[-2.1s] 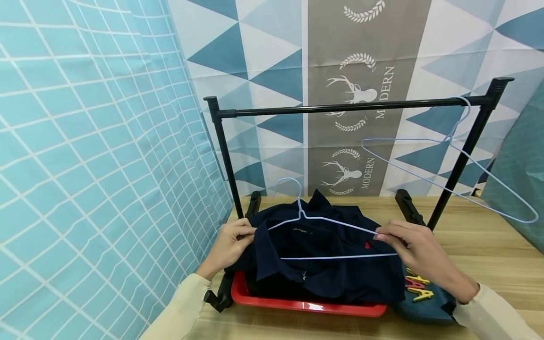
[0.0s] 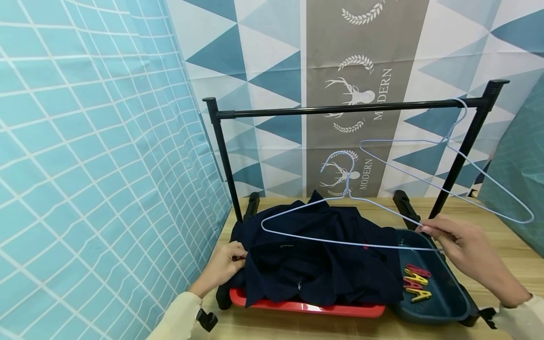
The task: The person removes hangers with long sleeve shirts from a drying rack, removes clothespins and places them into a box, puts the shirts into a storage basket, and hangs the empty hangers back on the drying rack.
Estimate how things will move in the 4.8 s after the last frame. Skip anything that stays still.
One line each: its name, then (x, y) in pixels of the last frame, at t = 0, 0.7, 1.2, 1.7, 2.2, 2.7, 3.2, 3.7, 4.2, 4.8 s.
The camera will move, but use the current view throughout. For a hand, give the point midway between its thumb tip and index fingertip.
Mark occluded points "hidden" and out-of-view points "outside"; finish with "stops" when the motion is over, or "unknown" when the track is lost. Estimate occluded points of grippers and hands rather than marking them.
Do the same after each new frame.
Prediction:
light blue wire hanger: (348, 221) (358, 210) (372, 191) (395, 162) (406, 160) (411, 165) stops
left hand: (242, 264) (232, 263) (233, 268) (233, 269) (233, 268) (233, 268) (232, 258) (231, 261) (239, 238) (268, 281)
right hand: (425, 229) (431, 227) (443, 213) (466, 187) (475, 187) (471, 197) (431, 235) (388, 278) (372, 244) (327, 288)

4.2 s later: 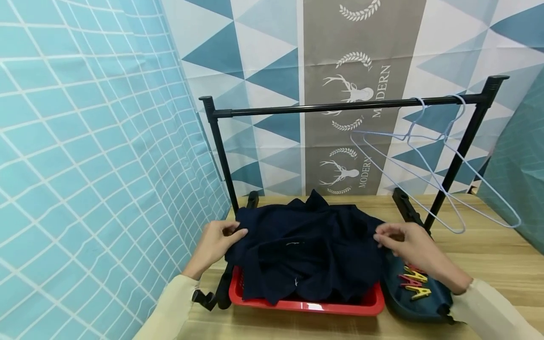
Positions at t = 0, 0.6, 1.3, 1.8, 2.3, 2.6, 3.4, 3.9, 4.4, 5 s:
left hand: (237, 238) (267, 280) (255, 229) (257, 221) (254, 209) (254, 197) (264, 290) (263, 224) (273, 223) (266, 219)
right hand: (371, 243) (326, 288) (350, 226) (349, 222) (346, 208) (338, 203) (332, 294) (337, 238) (345, 225) (345, 221)

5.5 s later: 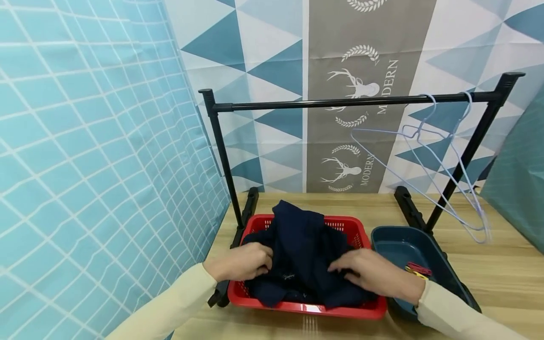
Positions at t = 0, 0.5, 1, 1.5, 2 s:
left hand: (265, 274) (259, 280) (277, 220) (271, 221) (267, 253)
right hand: (332, 275) (334, 300) (338, 276) (321, 243) (322, 260)

